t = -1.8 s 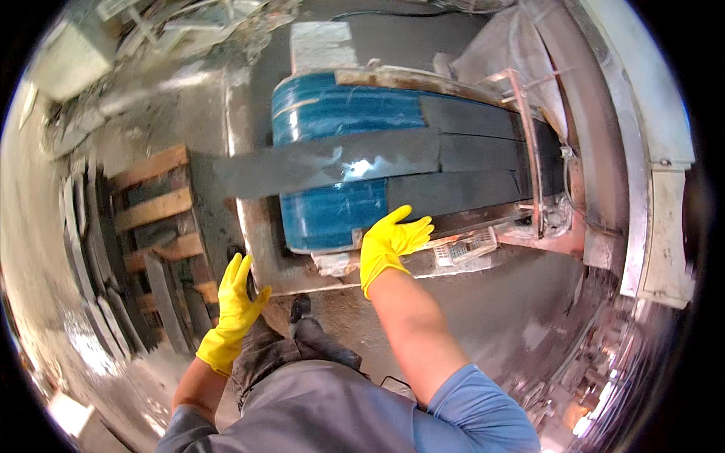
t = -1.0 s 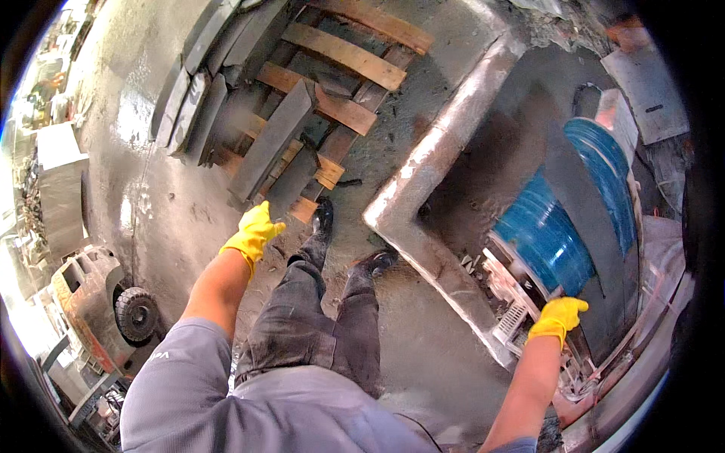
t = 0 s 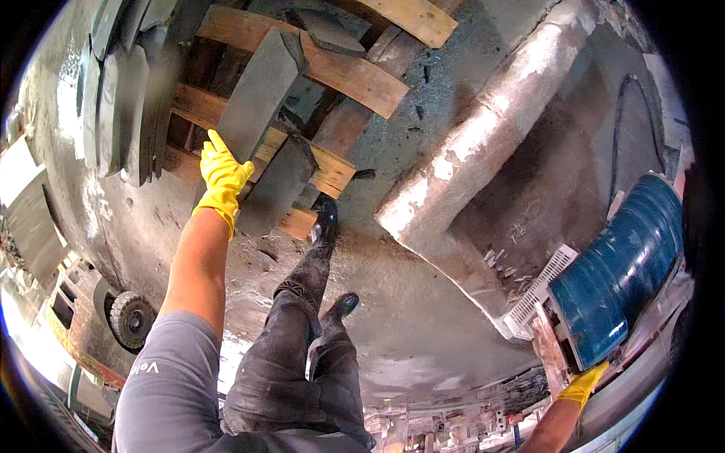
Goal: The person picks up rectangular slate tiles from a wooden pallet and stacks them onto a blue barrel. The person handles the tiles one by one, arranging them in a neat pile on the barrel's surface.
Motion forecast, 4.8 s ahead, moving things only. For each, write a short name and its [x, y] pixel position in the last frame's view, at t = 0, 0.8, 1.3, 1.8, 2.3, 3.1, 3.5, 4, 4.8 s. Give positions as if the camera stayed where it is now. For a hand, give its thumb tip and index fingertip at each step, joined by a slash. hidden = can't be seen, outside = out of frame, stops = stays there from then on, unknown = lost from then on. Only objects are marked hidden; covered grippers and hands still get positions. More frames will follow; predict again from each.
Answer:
long dark slate tile: [256, 102] [245, 144] [587, 444] hidden [667, 287] [656, 277] [643, 235] [648, 261] [648, 251]
left hand: [249, 165]/[209, 130] [260, 203]/[238, 162] outside/[465, 372] unknown
right hand: [608, 361]/[599, 355] [609, 354]/[595, 344] [601, 343]/[590, 351] [592, 335]/[583, 347] [585, 342]/[583, 358] stops

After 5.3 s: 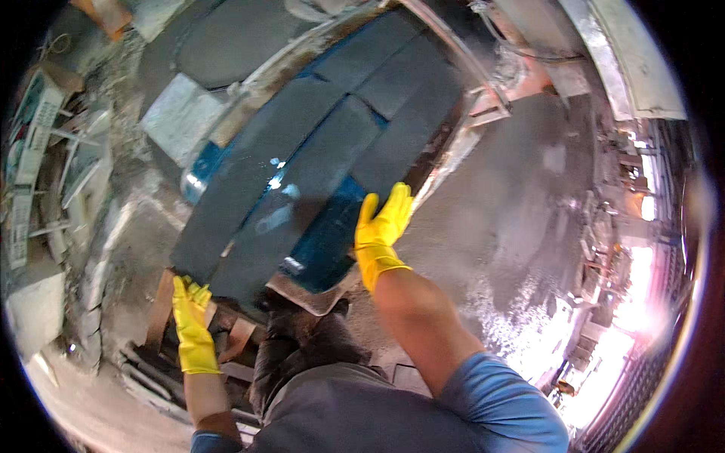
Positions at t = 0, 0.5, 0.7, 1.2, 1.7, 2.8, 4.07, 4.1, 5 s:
long dark slate tile: [304, 198] [296, 197] [293, 201] [281, 265] [297, 267] [290, 259] hidden hidden [304, 239]
long dark slate tile: [252, 172] [251, 156] stops
short dark slate tile: hidden hidden hidden hidden hidden hidden [221, 339] [221, 337] [196, 332]
left hand: [175, 282]/[187, 280] [236, 275]/[241, 265] [234, 281]/[235, 269] [228, 351]/[226, 337] [249, 351]/[249, 340] [242, 329]/[240, 320] [224, 339]/[233, 337] [225, 337]/[232, 336] [183, 366]/[177, 356]
right hand: [374, 195]/[401, 182] [373, 196]/[403, 184] [375, 194]/[403, 182] [378, 191]/[401, 181] [368, 180]/[395, 170] [371, 173]/[400, 162] [450, 126]/[448, 119] [454, 125]/[451, 119] [378, 180]/[398, 171]

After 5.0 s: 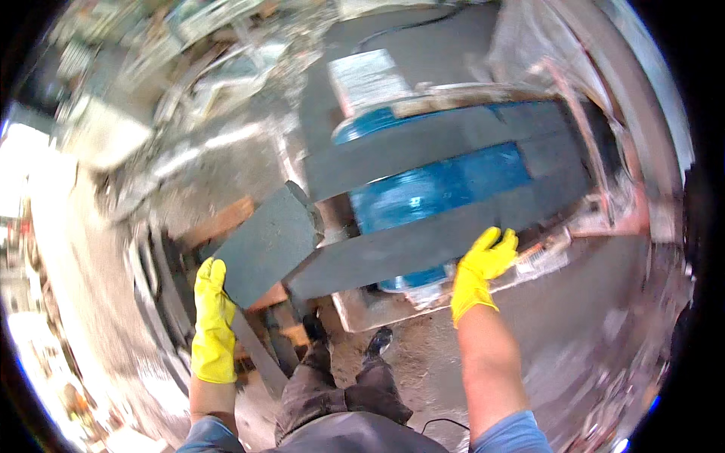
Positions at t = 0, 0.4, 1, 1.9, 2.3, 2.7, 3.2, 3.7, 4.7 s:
short dark slate tile: [266, 243] [460, 192] [480, 174] [498, 173] stops
left hand: [220, 265]/[220, 255] [417, 178]/[416, 178] [453, 159]/[440, 163] [381, 219]/[377, 200] [342, 251]/[317, 254] [344, 255]/[318, 257] [355, 202]/[370, 144] [354, 194]/[380, 143] [466, 232]/[482, 210]

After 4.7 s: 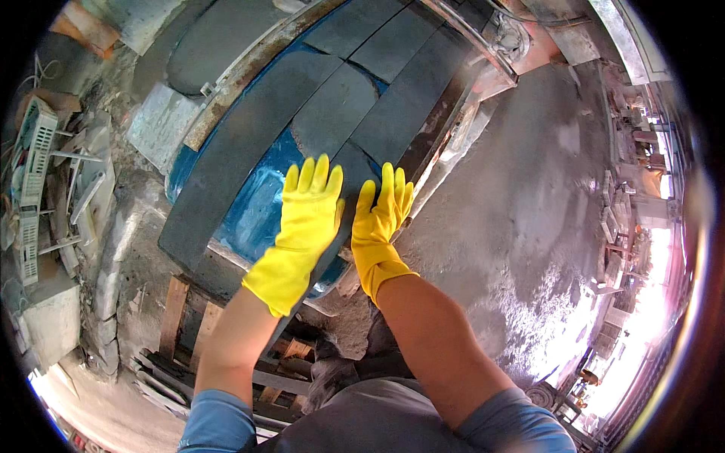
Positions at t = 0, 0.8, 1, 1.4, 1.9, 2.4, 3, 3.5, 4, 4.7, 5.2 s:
left hand: [336, 199]/[336, 166] [353, 204]/[340, 183] [365, 298]/[343, 288] [385, 392]/[381, 395] [350, 365]/[347, 368] [341, 373]/[338, 373] [365, 372]/[362, 372] [396, 384]/[392, 384] [391, 406]/[386, 403] [410, 423]/[410, 420] [399, 427]/[401, 423]
right hand: [367, 184]/[385, 166] [344, 180]/[356, 154] [355, 172]/[362, 147] [362, 152]/[363, 130] [378, 126]/[378, 109] [382, 122]/[388, 103] [374, 131]/[379, 113] [360, 142]/[364, 114] [405, 211]/[405, 181] [370, 361]/[364, 350] [332, 378]/[328, 367]

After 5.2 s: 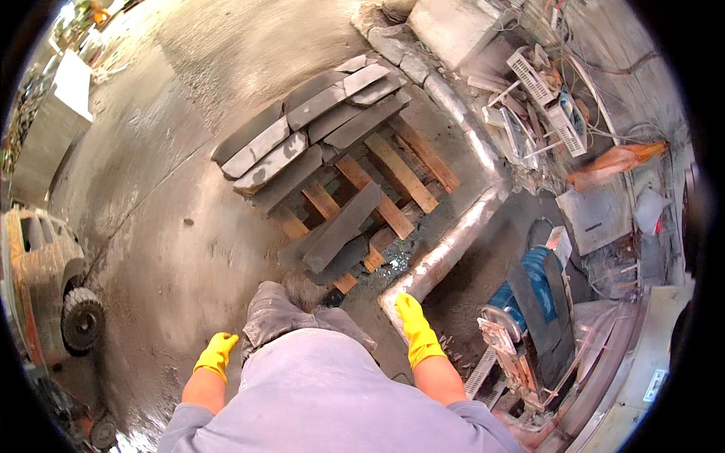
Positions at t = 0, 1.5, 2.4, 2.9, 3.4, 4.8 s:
light gray slate tile: [365, 79] [365, 79] [356, 100] [329, 214] [440, 345] [520, 369]
left hand: [242, 334]/[237, 334] [287, 133]/[287, 113] [292, 135]/[294, 116] [287, 135]/[288, 120] [358, 256]/[371, 234] [501, 298]/[524, 290]
right hand: [402, 300]/[402, 297] [328, 188]/[340, 193] [333, 120]/[344, 125] [307, 239]/[299, 255] [399, 361]/[390, 361] [499, 380]/[493, 379]

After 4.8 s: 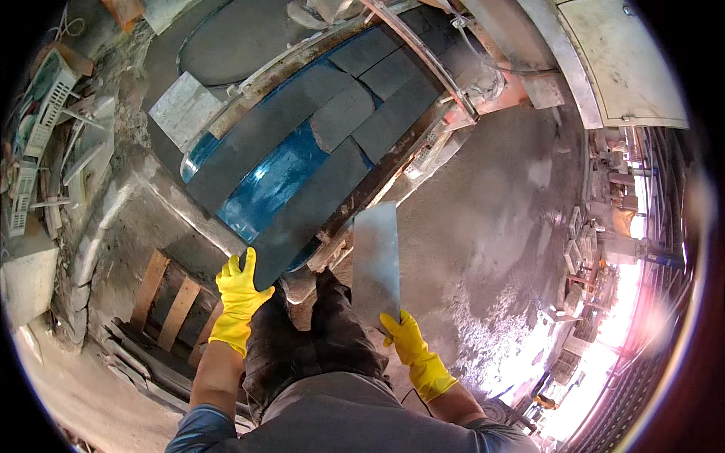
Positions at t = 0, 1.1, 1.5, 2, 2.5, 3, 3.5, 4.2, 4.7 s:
light gray slate tile: [376, 266] [321, 219] [303, 232] [262, 213] [269, 182] [273, 179] [274, 200] [291, 182] [291, 182]
left hand: [268, 290]/[250, 248] [266, 287]/[248, 245] [272, 266]/[266, 221] [269, 250]/[247, 203] [280, 213]/[262, 168] [282, 207]/[266, 176] [212, 230]/[211, 232] [285, 142]/[275, 111] [299, 153]/[282, 124]
right hand: [383, 315]/[380, 318] [346, 276]/[345, 276] [350, 280]/[353, 282] [352, 159]/[356, 144] [316, 145]/[335, 122] [314, 147]/[334, 123] [319, 147]/[329, 127] [322, 153]/[329, 131] [321, 154]/[328, 133]

